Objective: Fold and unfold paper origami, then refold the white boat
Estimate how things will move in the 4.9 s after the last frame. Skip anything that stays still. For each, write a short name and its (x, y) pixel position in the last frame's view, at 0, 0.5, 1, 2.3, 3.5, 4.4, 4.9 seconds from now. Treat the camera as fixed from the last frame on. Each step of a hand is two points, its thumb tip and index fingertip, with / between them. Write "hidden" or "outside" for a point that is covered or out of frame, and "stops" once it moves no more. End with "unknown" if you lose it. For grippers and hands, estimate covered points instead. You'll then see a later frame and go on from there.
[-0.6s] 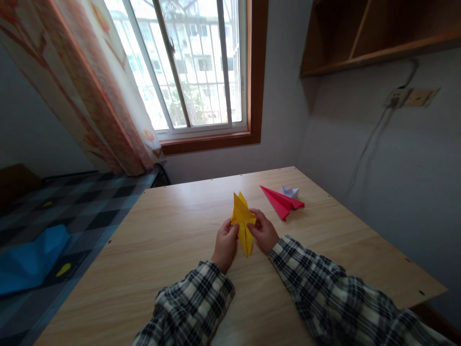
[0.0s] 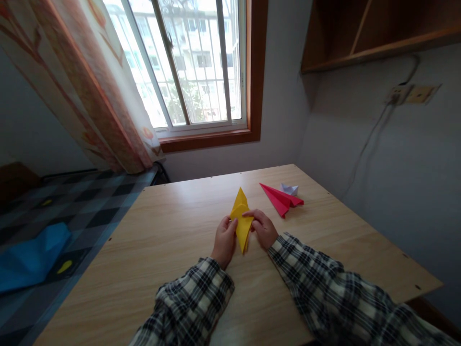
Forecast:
yellow origami paper: (241, 218) (243, 216) (243, 216) (240, 224) (248, 224) (252, 216) (251, 216)
left hand: (238, 218)/(239, 216) (240, 220)/(239, 215) (237, 221)/(230, 205) (235, 217)/(238, 215) (240, 219)/(243, 213) (252, 233)/(244, 210) (238, 222)/(239, 215)
right hand: (253, 222)/(244, 217) (246, 220)/(246, 211) (248, 218)/(248, 215) (250, 219)/(247, 206) (252, 214)/(248, 216) (259, 206)/(263, 217) (263, 205)/(263, 215)

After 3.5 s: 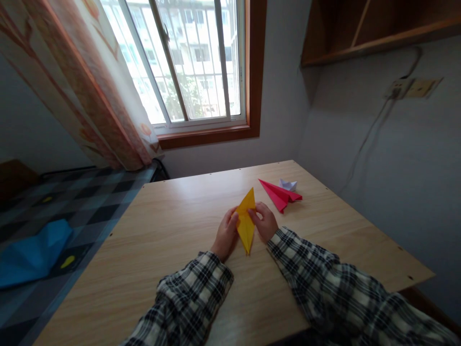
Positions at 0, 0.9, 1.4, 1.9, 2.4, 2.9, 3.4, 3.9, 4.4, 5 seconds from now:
yellow origami paper: (246, 219) (250, 211) (250, 212) (236, 221) (225, 220) (229, 222) (230, 220) (237, 208) stops
left hand: (238, 214)/(241, 208) (250, 227)/(242, 205) (237, 217)/(238, 211) (212, 204)/(214, 206) (202, 203)/(203, 205) (207, 203)/(208, 205) (200, 203)/(202, 205) (212, 204)/(207, 199) (221, 209)/(224, 208) (211, 203)/(217, 206)
right hand: (250, 209)/(246, 211) (258, 202)/(261, 212) (261, 200)/(261, 210) unknown

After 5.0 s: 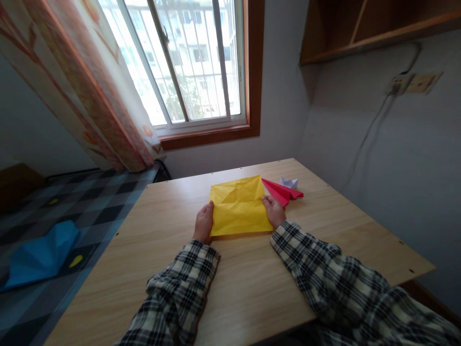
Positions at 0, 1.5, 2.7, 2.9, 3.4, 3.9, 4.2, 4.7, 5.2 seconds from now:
yellow origami paper: (238, 206) (193, 199) stops
red origami paper: (282, 193) (282, 193) (248, 206) (239, 214) (240, 216) (243, 219) (242, 218) (247, 220) (250, 225)
left hand: (214, 201)/(220, 204) (203, 209)/(196, 206) (237, 220)/(238, 211) (237, 220)/(237, 210) (237, 218)/(239, 211) (240, 219)/(242, 214) (239, 218)/(240, 213) (240, 221)/(244, 215) (238, 221)/(244, 219)
right hand: (261, 196)/(259, 201) (261, 198)/(258, 203) (258, 206)/(256, 210) (248, 215)/(247, 218) (254, 206)/(248, 210) (245, 234)/(248, 198) (250, 224)/(248, 200) (256, 207)/(253, 199) (262, 202)/(259, 199)

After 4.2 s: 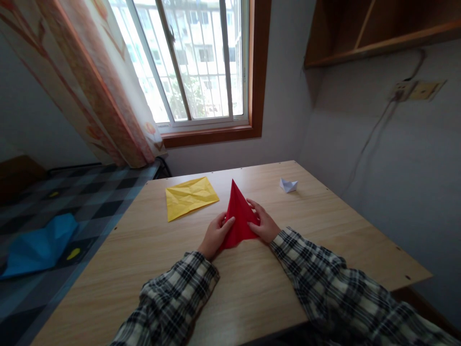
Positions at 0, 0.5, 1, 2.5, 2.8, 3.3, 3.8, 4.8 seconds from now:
red origami paper: (239, 217) (244, 220) (247, 225) (244, 233) (242, 234) (237, 238) (238, 242) (243, 240)
left hand: (236, 218)/(238, 212) (238, 220)/(241, 215) (236, 220)/(241, 219) (227, 219)/(226, 217) (225, 218)/(225, 220) (211, 210)/(212, 212) stops
right hand: (248, 224)/(246, 200) (254, 208)/(251, 199) (260, 203)/(258, 200) (256, 209)/(251, 206) (256, 209)/(252, 208) (260, 204)/(259, 206) (259, 205)/(258, 207) (265, 199)/(265, 202)

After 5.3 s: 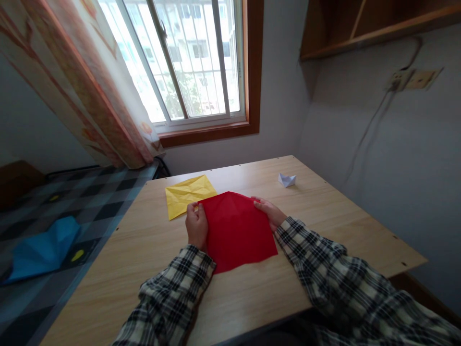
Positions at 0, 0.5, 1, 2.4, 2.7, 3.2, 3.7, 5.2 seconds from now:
red origami paper: (236, 231) (239, 224) (241, 212) (240, 213) (245, 218) (249, 215) (202, 188) (184, 200)
left hand: (201, 205)/(201, 205) (204, 204)/(205, 202) (216, 206)/(222, 210) (212, 205)/(216, 211) (218, 207)/(222, 214) (226, 214)/(226, 209) (178, 203)/(173, 199) (233, 218)/(238, 215)
right hand: (253, 203)/(248, 198) (253, 204)/(250, 202) (259, 197)/(257, 196) (264, 192)/(262, 194) (263, 195)/(262, 194) (276, 186)/(269, 191) (275, 186)/(268, 193) (291, 179)/(296, 176)

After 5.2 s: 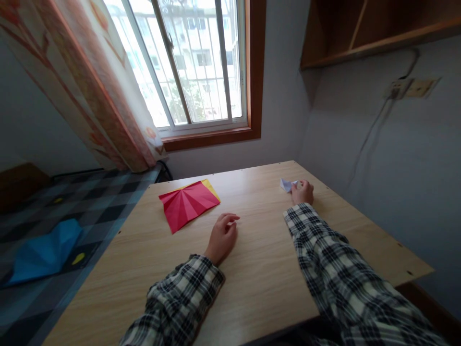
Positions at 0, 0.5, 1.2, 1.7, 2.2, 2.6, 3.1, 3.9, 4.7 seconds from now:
white paper boat: (289, 185) (276, 192) (243, 216) (245, 213) (243, 213) (240, 215) (238, 217) (246, 217) (247, 215)
left hand: (236, 223)/(241, 220) (236, 223)/(240, 220) (243, 220)/(241, 211) (239, 223)/(238, 207) (237, 218)/(234, 207) (234, 214)/(233, 208) (236, 217)/(234, 210) (241, 221)/(242, 214) (235, 216)/(238, 214)
right hand: (294, 184)/(299, 181) (282, 185)/(279, 187) (248, 206)/(249, 208) (251, 202)/(251, 206) (250, 202)/(250, 208) (249, 211)/(243, 203) (242, 215)/(240, 219) (252, 205)/(252, 207) (259, 199)/(260, 195)

